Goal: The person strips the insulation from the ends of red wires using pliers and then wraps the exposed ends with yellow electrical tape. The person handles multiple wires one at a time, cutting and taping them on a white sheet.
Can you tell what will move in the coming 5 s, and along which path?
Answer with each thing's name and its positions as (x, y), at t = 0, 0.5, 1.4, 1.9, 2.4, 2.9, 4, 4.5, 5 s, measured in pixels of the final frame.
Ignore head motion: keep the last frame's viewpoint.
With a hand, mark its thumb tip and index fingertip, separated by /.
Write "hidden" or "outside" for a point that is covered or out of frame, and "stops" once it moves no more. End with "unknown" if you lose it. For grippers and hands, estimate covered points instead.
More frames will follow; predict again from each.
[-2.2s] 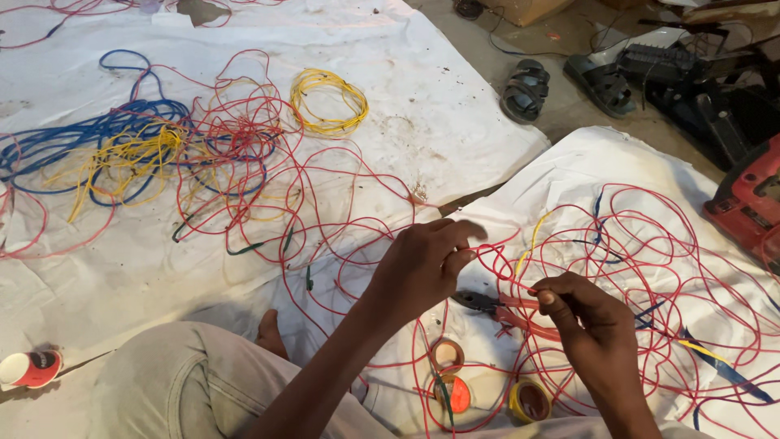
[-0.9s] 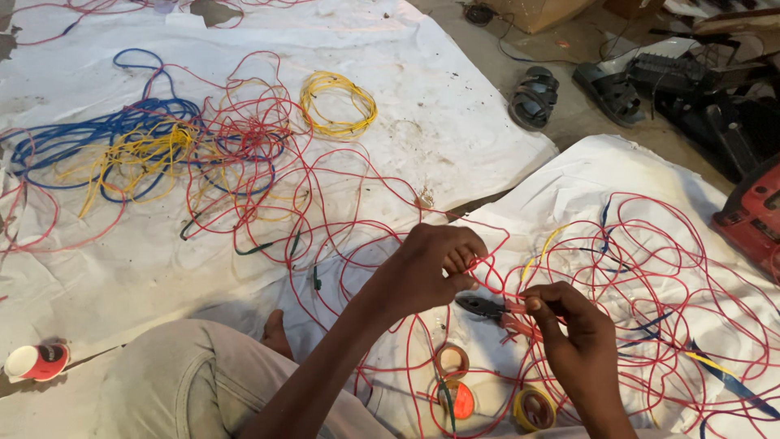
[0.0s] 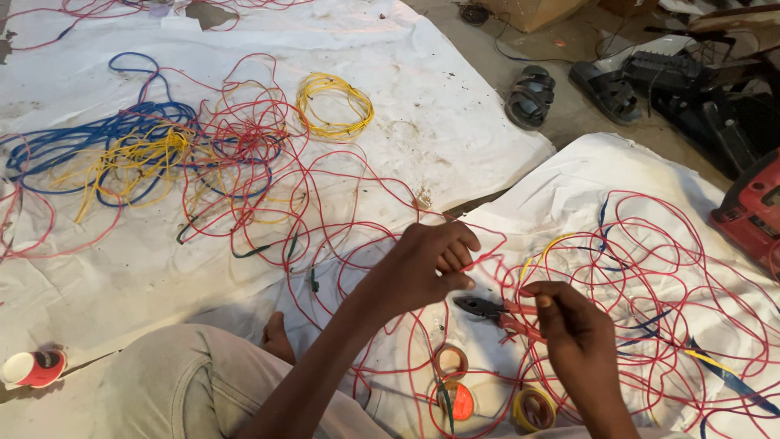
long red wire: (495, 268) (493, 269) (498, 262) (497, 262) (498, 262) (496, 262) (496, 258) (495, 257) (477, 263)
left hand: (469, 281)/(472, 253) (474, 280)/(476, 257) (464, 260)/(465, 241) (462, 258)/(464, 243) (440, 245)/(447, 223) (452, 263)/(461, 239) (450, 270)/(468, 238) (451, 268)/(465, 247) (456, 275)/(461, 254)
right hand: (540, 299)/(526, 295) (530, 300)/(520, 290) (531, 300)/(521, 294) (532, 300)/(523, 295) (541, 299)/(529, 291) (537, 298)/(528, 292) (547, 294)/(537, 288) (543, 291)/(535, 289) (493, 283)/(491, 286)

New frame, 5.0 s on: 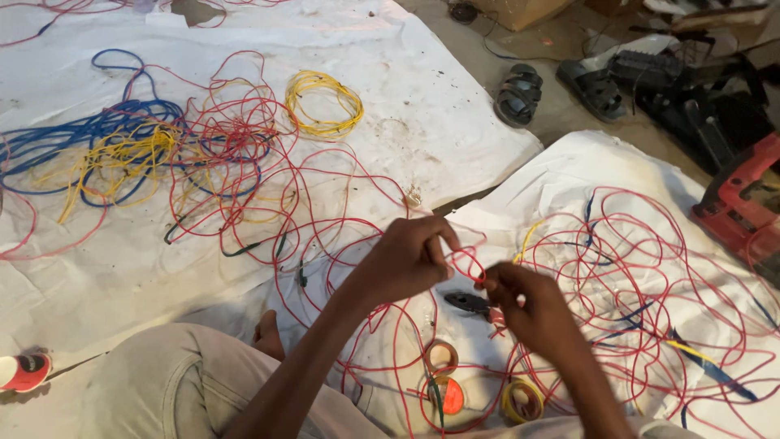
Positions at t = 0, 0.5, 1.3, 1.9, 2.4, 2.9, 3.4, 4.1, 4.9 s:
long red wire: (467, 262) (467, 248) (488, 241) (478, 243) (489, 242) (491, 243) (478, 249) (484, 247) (461, 243)
left hand: (446, 274)/(451, 253) (447, 266)/(447, 239) (454, 265)/(455, 239) (455, 258)/(452, 242) (460, 254)/(450, 257) (456, 241)/(433, 252) (460, 246)/(457, 239) (446, 242)/(452, 234) (444, 236)/(447, 235)
right hand: (482, 281)/(480, 284) (491, 270)/(490, 268) (510, 265)/(513, 263) (499, 271)/(500, 271) (511, 267)/(513, 263) (511, 268)/(513, 268) (498, 276)/(499, 279) (508, 270)/(511, 271) (496, 285)/(513, 278)

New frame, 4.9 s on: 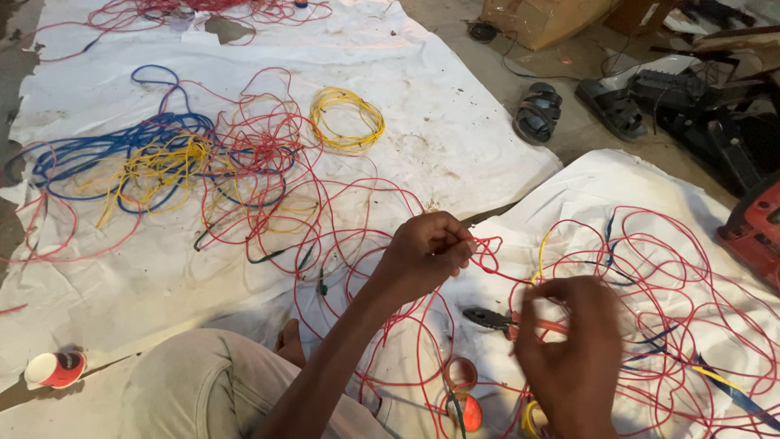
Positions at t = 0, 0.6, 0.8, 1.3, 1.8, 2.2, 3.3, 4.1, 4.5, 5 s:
red-handled pliers: (512, 326) (512, 326) (513, 327) (519, 331) (494, 301) (502, 298) (498, 297) (559, 347) (549, 337) (549, 337)
long red wire: (485, 254) (486, 238) (475, 224) (479, 215) (486, 230) (488, 234) (487, 246) (473, 224) (483, 262) (530, 267)
left hand: (468, 246)/(471, 245) (481, 244)/(468, 241) (476, 232)/(461, 234) (467, 227)/(474, 217) (471, 237)/(474, 229) (470, 241)/(471, 237) (473, 255)/(482, 252) (448, 220)/(446, 221) (470, 260)/(468, 246) (403, 217)/(391, 176)
right hand: (520, 297)/(538, 290) (413, 380)/(438, 377) (503, 348)/(516, 328) (520, 335)/(536, 354) (495, 351)/(474, 324) (488, 345)/(471, 324) (477, 317)/(481, 320) (560, 372)/(561, 360) (499, 312)/(502, 288) (556, 291)/(552, 310)

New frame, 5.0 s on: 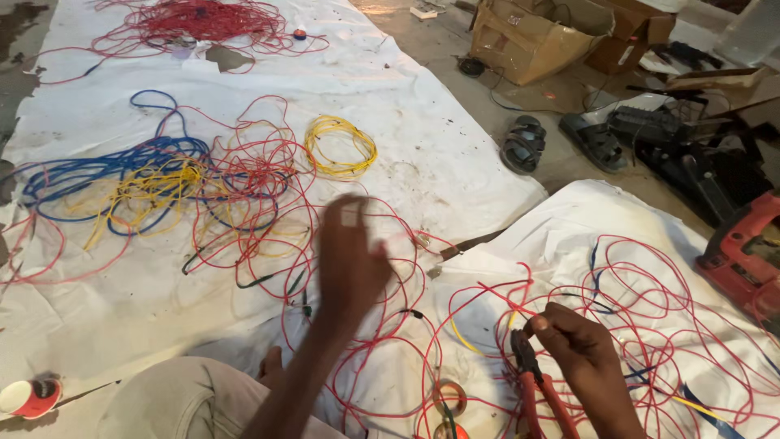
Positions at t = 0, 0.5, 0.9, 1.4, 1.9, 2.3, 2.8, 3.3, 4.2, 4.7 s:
long red wire: (512, 299) (516, 321) (480, 300) (431, 256) (503, 298) (485, 288) (435, 216) (506, 285) (481, 282) (456, 280)
left hand: (385, 248)/(374, 207) (482, 334)/(507, 267) (462, 280)/(469, 278) (446, 257)/(457, 252) (384, 253)/(387, 230) (436, 248)/(465, 288) (388, 221)/(408, 227) (484, 284)/(478, 285) (457, 267)/(442, 277) (436, 261)/(423, 266)
right hand: (538, 323)/(534, 343) (535, 338)/(543, 373) (563, 330)/(576, 360) (449, 338)/(428, 360) (522, 326)/(527, 352) (458, 365)/(471, 380) (528, 329)/(515, 336) (517, 314)/(510, 313) (527, 316)/(503, 311) (501, 337)/(487, 357)

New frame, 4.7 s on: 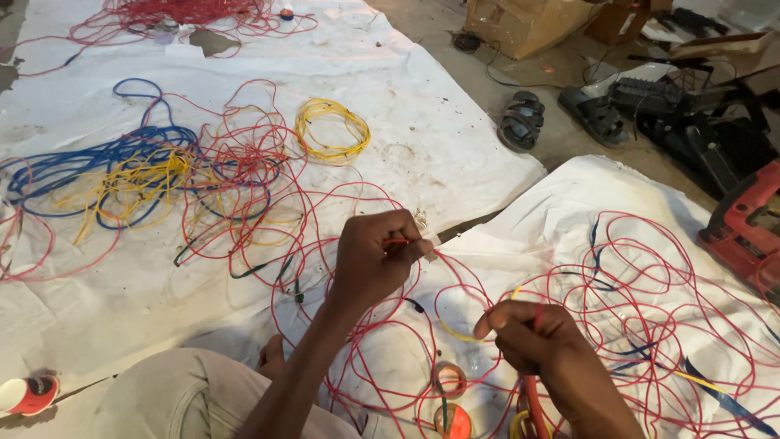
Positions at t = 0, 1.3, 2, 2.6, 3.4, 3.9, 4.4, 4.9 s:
red-handled pliers: (533, 393) (533, 393) (518, 357) (435, 325) (420, 335) (431, 337) (430, 338) (436, 334)
long red wire: (451, 262) (442, 287) (436, 270) (423, 261) (430, 289) (434, 292) (433, 294) (432, 299)
left hand: (430, 243)/(417, 248) (433, 297)/(437, 304) (425, 287)/(430, 293) (409, 272)/(406, 281) (428, 295)/(420, 302) (433, 298)/(431, 297) (432, 307)/(425, 298) (432, 330)/(413, 345)
right hand: (497, 317)/(484, 337) (534, 392)/(565, 359) (532, 407)/(550, 393) (509, 360)/(496, 323) (456, 379)/(442, 331) (447, 380)/(437, 346) (450, 386)/(434, 333) (456, 376)/(449, 345)

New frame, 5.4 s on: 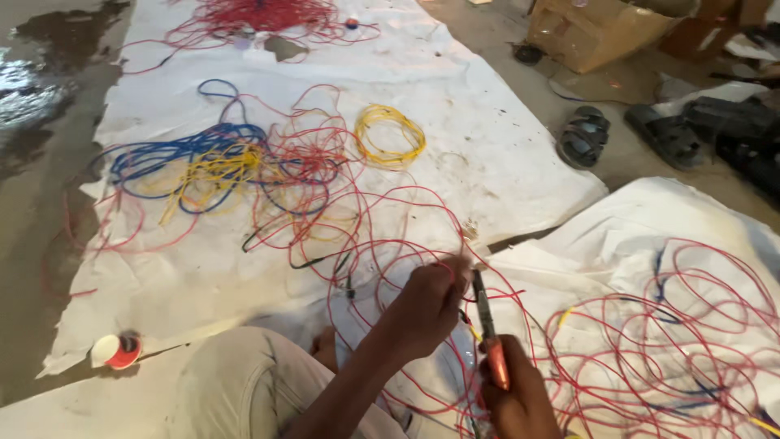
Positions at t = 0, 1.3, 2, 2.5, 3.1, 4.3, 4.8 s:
red-handled pliers: (490, 339) (529, 348) (534, 342) (600, 377) (622, 376) (536, 363) (530, 339)
long red wire: (467, 299) (488, 321) (479, 302) (449, 316) (449, 293) (506, 319) (480, 263)
left hand: (457, 279)/(455, 286) (506, 340)/(487, 345) (512, 327)/(458, 328) (480, 306)/(424, 298) (436, 286)/(446, 281) (509, 313)/(507, 311) (464, 269)/(463, 275)
right hand: (483, 389)/(477, 351) (528, 396)/(531, 371) (511, 354)/(505, 342) (589, 337)/(588, 349) (598, 377)/(601, 380) (521, 330)/(516, 347) (512, 338)/(507, 321)

